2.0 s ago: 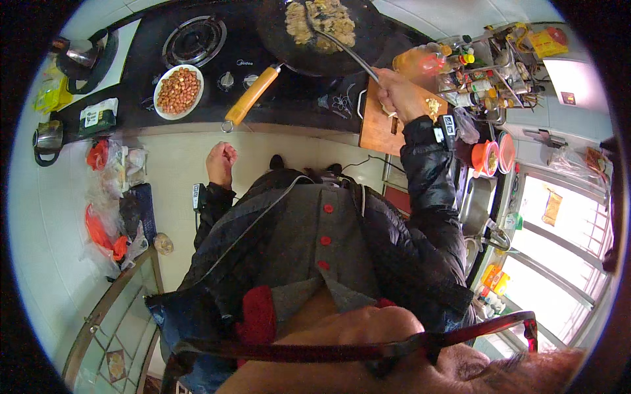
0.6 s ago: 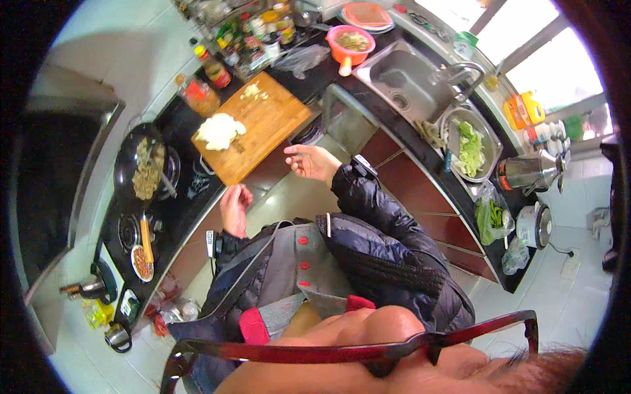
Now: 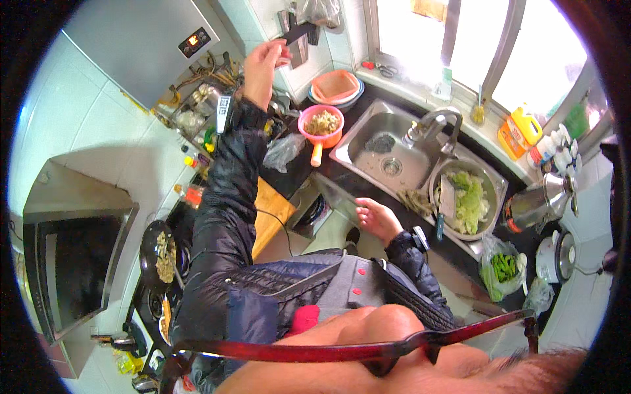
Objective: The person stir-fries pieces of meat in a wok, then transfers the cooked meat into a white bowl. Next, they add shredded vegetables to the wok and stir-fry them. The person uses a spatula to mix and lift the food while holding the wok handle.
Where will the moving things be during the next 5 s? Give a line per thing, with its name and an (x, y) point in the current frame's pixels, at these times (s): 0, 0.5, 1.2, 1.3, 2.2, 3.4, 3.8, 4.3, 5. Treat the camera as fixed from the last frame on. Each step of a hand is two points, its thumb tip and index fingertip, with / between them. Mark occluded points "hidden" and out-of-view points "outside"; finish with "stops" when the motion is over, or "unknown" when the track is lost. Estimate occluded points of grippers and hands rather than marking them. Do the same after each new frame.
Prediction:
clear plastic bag of spices: (319, 12) (326, 7) (331, 18) (333, 19) (335, 14) (339, 12) (335, 10) hidden hidden
small dark dried spice piece: hidden hidden hidden hidden hidden hidden outside (395, 107) (404, 163)
left hand: (276, 46)/(285, 44) outside (339, 10)/(340, 14) (338, 10)/(341, 17) (336, 16)/(338, 17) outside outside (399, 99)/(402, 98) (405, 156)/(407, 154)
right hand: (365, 200)/(357, 201) (409, 173)/(401, 171) (370, 84)/(359, 85) (370, 69)/(359, 70) (343, 21)/(339, 18) (351, 22)/(348, 22) (351, 25)/(346, 25) (488, 102)/(481, 92) (438, 164)/(438, 163)

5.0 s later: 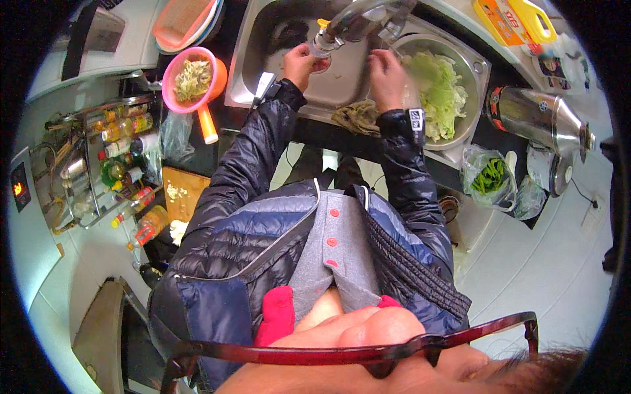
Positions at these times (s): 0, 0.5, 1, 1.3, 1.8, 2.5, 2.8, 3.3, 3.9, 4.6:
left hand: (320, 54)/(321, 49) (312, 57)/(316, 53) (319, 55)/(325, 58) (320, 55)/(326, 56) (327, 50)/(328, 53) (322, 56)/(322, 56) (328, 54)/(332, 56) (321, 50)/(328, 51) (325, 43)/(329, 48) (322, 65)/(322, 60)
right hand: (375, 57)/(374, 53) (328, 50)/(322, 51) (335, 55)/(327, 55) (326, 48)/(324, 48) (335, 49)/(333, 48) (335, 55)/(329, 58) (331, 56)/(332, 56) (327, 52)/(324, 55) (330, 46)/(330, 47) (402, 42)/(399, 39)

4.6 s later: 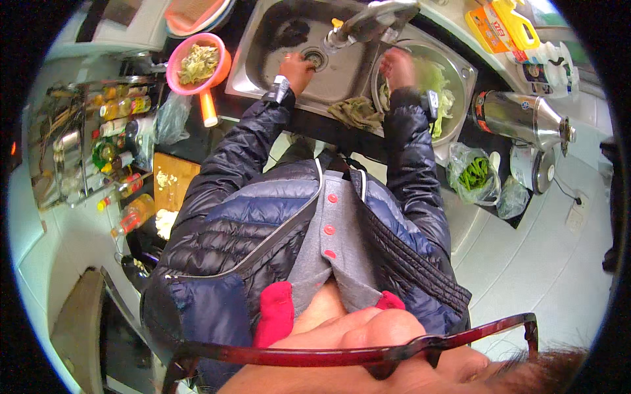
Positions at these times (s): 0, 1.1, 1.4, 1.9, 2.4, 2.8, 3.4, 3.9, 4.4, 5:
metal spatula: hidden (144, 297) (144, 297) (144, 297) (144, 297) (146, 300) (141, 313) (138, 304) (142, 305) (136, 298)
left hand: (312, 70)/(313, 65) (133, 285)/(131, 282) (135, 280)/(127, 279) (129, 268)/(111, 268) (185, 289)/(181, 283) (193, 325)/(192, 316) (184, 315)/(181, 311) stops
right hand: (391, 51)/(388, 48) (279, 119)/(278, 109) (214, 159)/(212, 152) (184, 107)/(187, 84) (137, 195)/(133, 183) (155, 281)/(159, 279) (130, 292)/(130, 290) (120, 286)/(119, 280) (130, 285)/(128, 280) (131, 276)/(132, 274)

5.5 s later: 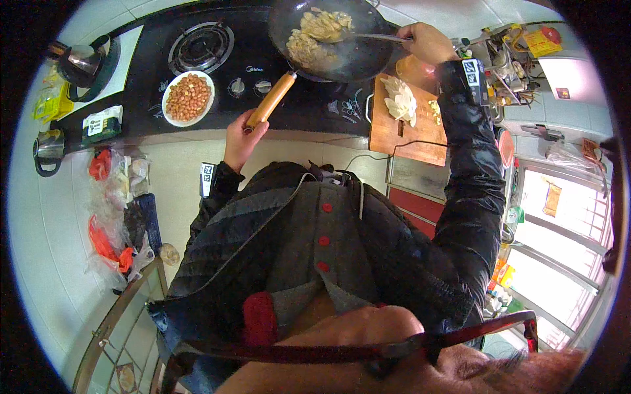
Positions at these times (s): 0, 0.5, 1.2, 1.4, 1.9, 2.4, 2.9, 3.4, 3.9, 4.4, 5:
metal spatula: (373, 36) (356, 47) (391, 55) (379, 35) (365, 43) (394, 63) (384, 63) (373, 47) (356, 64) (369, 69) (352, 70)
left hand: (266, 123)/(261, 111) (268, 123)/(262, 111) (267, 124)/(262, 111) (267, 124)/(263, 111) (267, 124)/(262, 111) (267, 124)/(263, 112) (268, 123)/(263, 112) (268, 123)/(263, 112) (266, 124)/(261, 111) (265, 125)/(262, 114) (233, 118)/(252, 113)
right hand: (406, 45)/(401, 38) (384, 63)/(381, 56) (429, 52)/(427, 43) (416, 45)/(414, 39) (396, 70)/(391, 66) (433, 70)/(431, 69) (423, 63)/(420, 58) (398, 74)/(392, 70) (389, 96)/(381, 92) (393, 106)/(386, 103) (370, 99)/(357, 94)

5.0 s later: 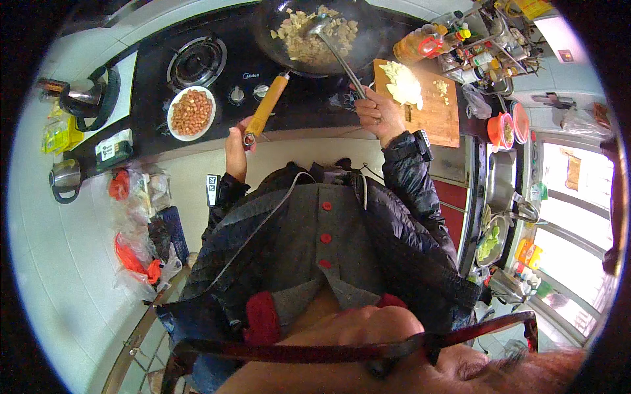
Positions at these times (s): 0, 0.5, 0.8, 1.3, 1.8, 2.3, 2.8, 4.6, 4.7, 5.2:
metal spatula: (340, 61) (356, 61) (356, 66) stops
left hand: (233, 126)/(253, 119) (231, 140)/(245, 148) (244, 146)/(255, 143) (316, 151)/(320, 149) (334, 153)/(336, 149) (342, 145)/(344, 141) (343, 138)/(346, 136) (347, 163)/(350, 163) stops
right hand: (367, 87)/(353, 84) (378, 88)/(370, 87) (371, 90)/(361, 90) (443, 154)/(441, 154) (452, 172)/(451, 170) (453, 177)/(452, 176) (447, 175)/(446, 177) (424, 164)/(422, 165) (425, 164)/(423, 166) (417, 128)/(414, 129)

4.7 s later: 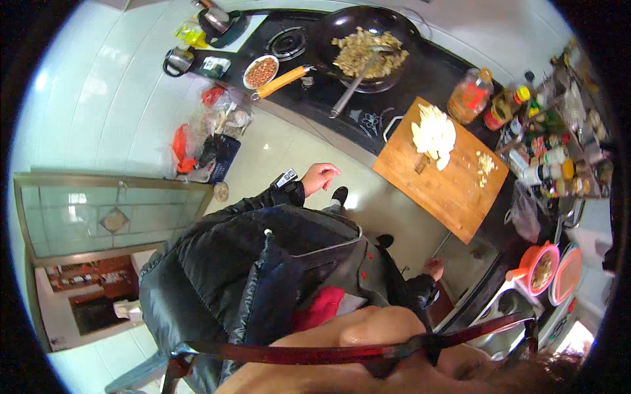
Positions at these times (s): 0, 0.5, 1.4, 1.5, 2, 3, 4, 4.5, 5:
metal spatula: (357, 80) (357, 80) (357, 80) (357, 80) (357, 80) (357, 80) (357, 80) (368, 67) (325, 18)
white bowl: hidden hidden hidden hidden hidden (488, 319) (357, 130) (367, 119) (346, 110)
left hand: (336, 173)/(341, 176) (335, 171)/(340, 174) (327, 181)/(331, 183) (325, 180)/(329, 182) (339, 186)/(344, 189) (450, 281)/(471, 266) (335, 135)/(340, 129) (347, 125)/(351, 119) (340, 114)/(348, 109)
right hand: (442, 257)/(438, 256) (461, 217)/(457, 216) (468, 182)/(468, 180) (468, 181)/(468, 179) (459, 217)/(463, 215) (467, 334)/(472, 329) (388, 129)/(387, 131) (370, 85)/(361, 88) (330, 10)/(329, 11)

